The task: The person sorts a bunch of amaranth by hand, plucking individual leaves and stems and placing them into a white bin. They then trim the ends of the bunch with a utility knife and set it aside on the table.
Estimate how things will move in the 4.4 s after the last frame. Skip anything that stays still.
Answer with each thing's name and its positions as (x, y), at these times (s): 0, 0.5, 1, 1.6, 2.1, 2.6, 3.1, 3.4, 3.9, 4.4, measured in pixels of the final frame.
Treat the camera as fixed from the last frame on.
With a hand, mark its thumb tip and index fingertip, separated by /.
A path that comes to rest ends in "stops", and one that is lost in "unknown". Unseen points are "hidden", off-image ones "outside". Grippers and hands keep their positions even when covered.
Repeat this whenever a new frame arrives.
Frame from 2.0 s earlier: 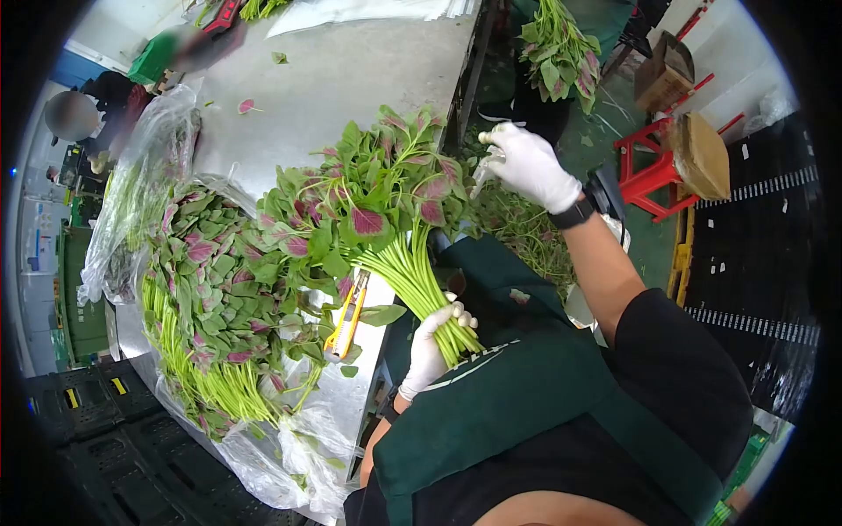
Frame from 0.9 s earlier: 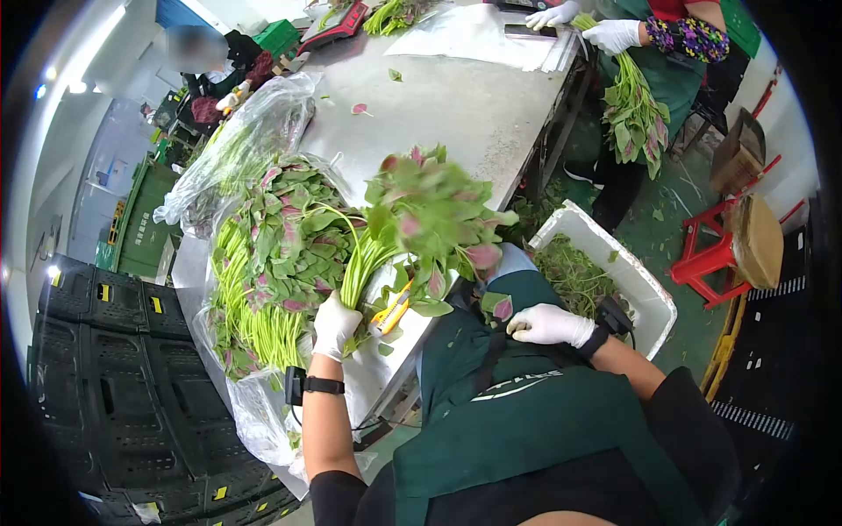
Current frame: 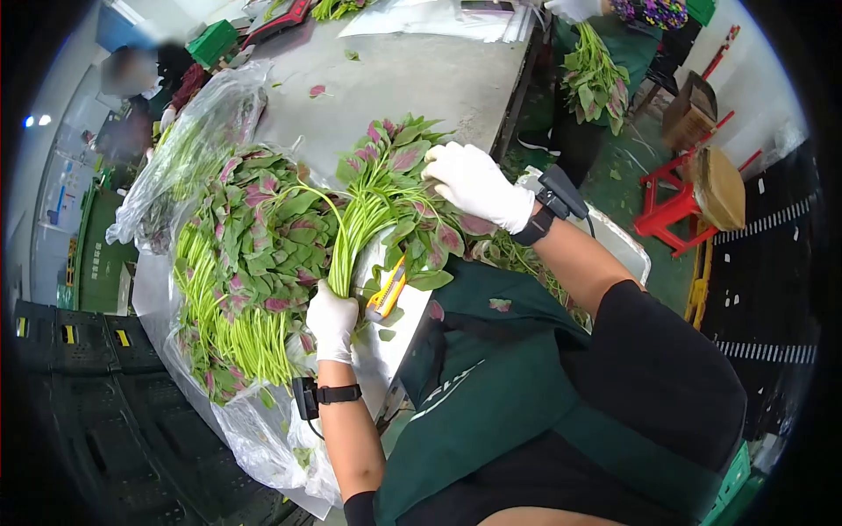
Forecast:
bunch of amaranth: (382, 210) (383, 210) (381, 211) (379, 205) (387, 203) (380, 197) (365, 161) (379, 189) (368, 189) (344, 148)
left hand: (345, 300)/(331, 291) (344, 301)/(326, 288) (345, 303)/(328, 293) (349, 297)/(336, 289) (345, 300)/(332, 291) (356, 293)/(352, 279) (383, 262)/(387, 253) (389, 276)/(398, 267) (387, 276)/(398, 266) (351, 225)/(352, 215)
right hand: (436, 187)/(432, 178) (443, 189)/(440, 177) (483, 146)/(486, 141) (355, 273)/(350, 271) (405, 235)/(383, 211) (460, 209)/(438, 187) (515, 183)/(499, 155) (499, 203)/(490, 189) (414, 201)/(400, 191) (461, 167)/(450, 158)

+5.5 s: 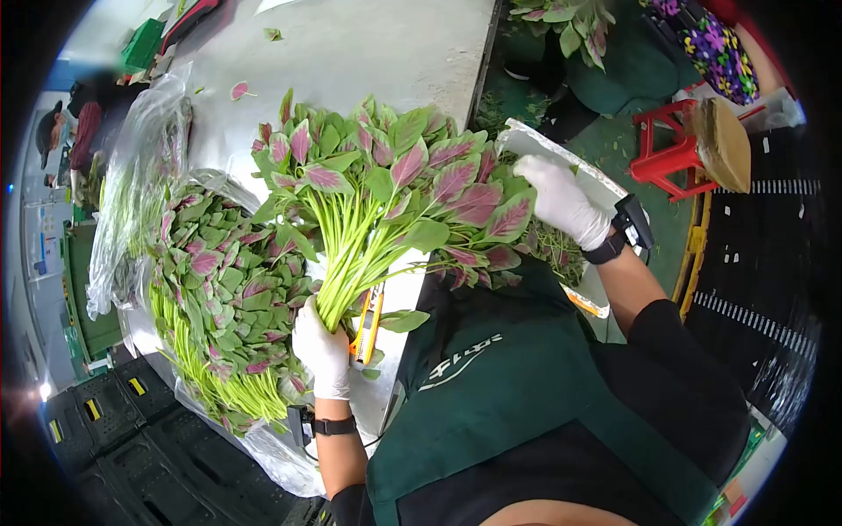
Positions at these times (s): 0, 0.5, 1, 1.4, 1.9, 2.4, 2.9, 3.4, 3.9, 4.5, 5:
bunch of amaranth: (375, 210) (360, 218) (352, 217) (358, 212) (356, 216) (353, 208) (361, 207) (357, 206) (354, 208) (357, 204) (360, 203)
left hand: (328, 318)/(313, 296) (318, 320)/(307, 294) (319, 325)/(301, 295) (336, 328)/(317, 300) stops
right hand: (519, 191)/(517, 176) (380, 334)/(364, 326) (357, 360)/(355, 358) (420, 288)/(419, 284) (341, 136)/(334, 131) (348, 111)/(349, 110) (373, 92)/(361, 89) (345, 114)/(347, 111) (317, 128)/(321, 128) (345, 92)/(342, 87) (339, 115)/(340, 111)

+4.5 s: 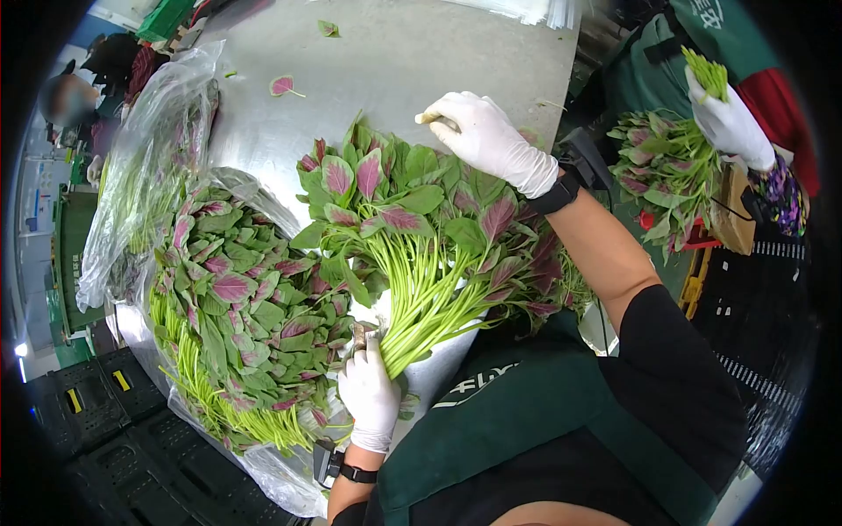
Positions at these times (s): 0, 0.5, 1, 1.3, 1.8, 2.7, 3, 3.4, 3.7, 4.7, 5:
right hand: (434, 128)/(429, 120) (428, 156)/(431, 151) (415, 187)/(416, 185) (495, 111)/(497, 105) (360, 174)/(367, 168) (361, 142)/(384, 137) (385, 127)/(404, 137) (423, 116)/(436, 113) (391, 131)/(400, 108) (419, 133)/(409, 118) (399, 152)/(396, 140)

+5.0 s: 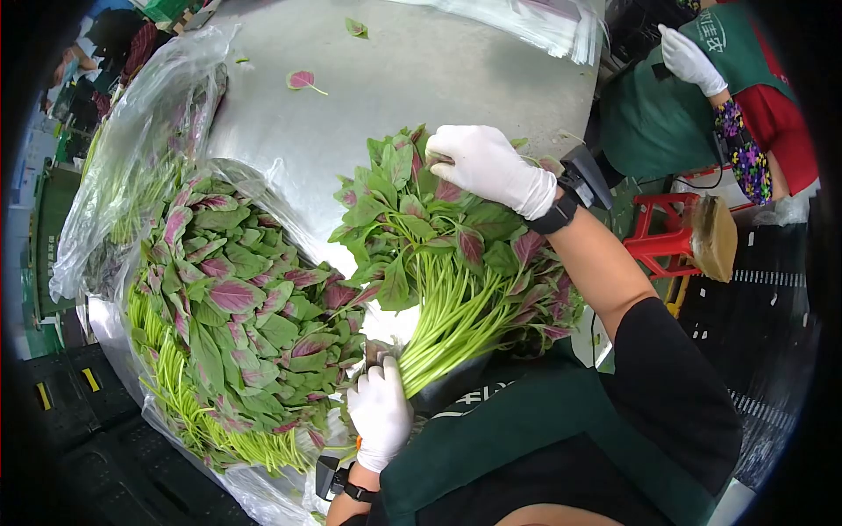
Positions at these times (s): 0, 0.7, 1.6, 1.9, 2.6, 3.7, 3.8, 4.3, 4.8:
bunch of amaranth: (450, 263) (450, 265) (449, 261) (444, 265) (450, 276) (453, 266) (454, 267) (466, 273) (473, 279)
right hand: (437, 166)/(435, 153) (448, 194)/(447, 188) (538, 188)/(531, 150) (407, 249)/(385, 220) (483, 250)/(513, 247) (394, 143)/(389, 138) (404, 152)/(398, 149) (563, 253)/(561, 244) (640, 189)/(641, 189)

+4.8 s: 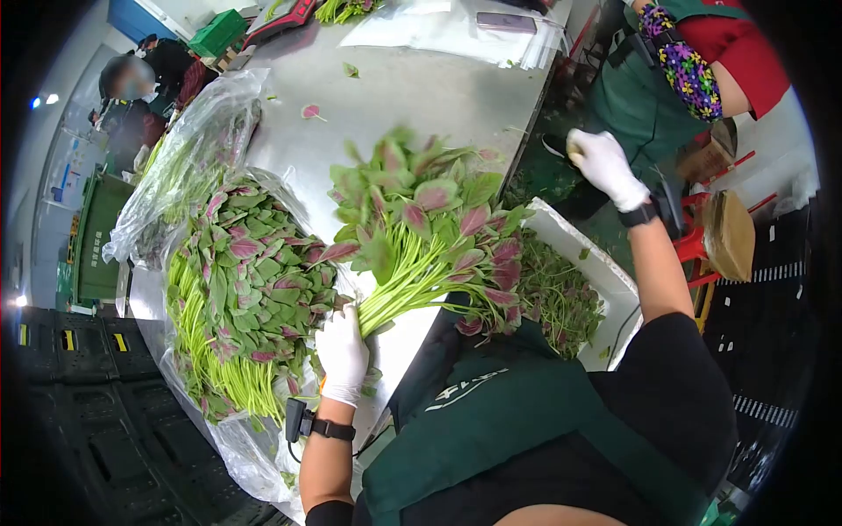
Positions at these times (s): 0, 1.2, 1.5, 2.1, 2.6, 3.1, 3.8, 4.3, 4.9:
bunch of amaranth: (421, 247) (402, 260) (398, 258) (384, 258) (384, 257) (395, 254) (324, 188) (378, 255) (377, 261)
left hand: (350, 331)/(348, 309) (404, 352)/(415, 334) (404, 352)/(416, 332) (404, 353)/(414, 333) (404, 354)/(414, 337) (403, 355)/(416, 336) (362, 337)/(364, 288) (415, 350)/(415, 328) (416, 350)/(417, 332)
right hand: (572, 157)/(573, 157) (544, 307)/(546, 295) (514, 308)/(515, 296) (415, 274)/(408, 258) (435, 327)/(435, 321) (431, 329)/(431, 324) (437, 330)/(435, 326) (427, 322)/(416, 312) (424, 333)/(415, 326)

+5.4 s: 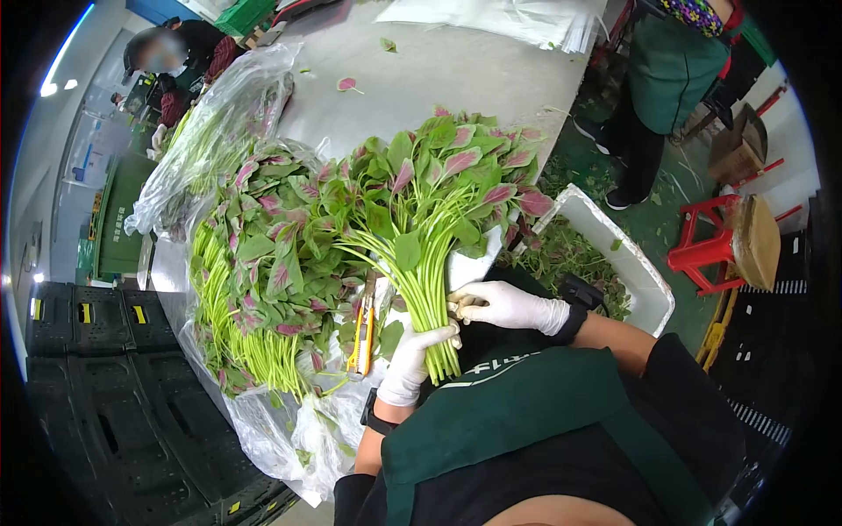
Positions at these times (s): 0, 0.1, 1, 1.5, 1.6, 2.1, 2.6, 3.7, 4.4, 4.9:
bunch of amaranth: (418, 234) (417, 233) (407, 231) (408, 232) (411, 232) (414, 231) (414, 236) (416, 235) (421, 230) (410, 215)
single thin amaranth stem: hidden hidden hidden (426, 198) (467, 170) (596, 244) hidden hidden hidden hidden
left hand: (452, 329)/(452, 314) (450, 329)/(448, 311) (449, 331)/(445, 311) (448, 330)/(444, 309) (446, 331)/(444, 310) (444, 330)/(443, 307) (449, 331)/(445, 309) (448, 330)/(446, 308) (449, 331)/(447, 311) (432, 322)/(427, 303)
right hand: (462, 312)/(452, 302) (464, 312)/(454, 303) (427, 188)/(427, 181) (442, 158)/(437, 161) (492, 117)/(482, 118) (646, 241)/(651, 233) (410, 204)/(412, 190) (496, 206)/(478, 190) (521, 198)/(504, 188) (551, 197)/(540, 187)

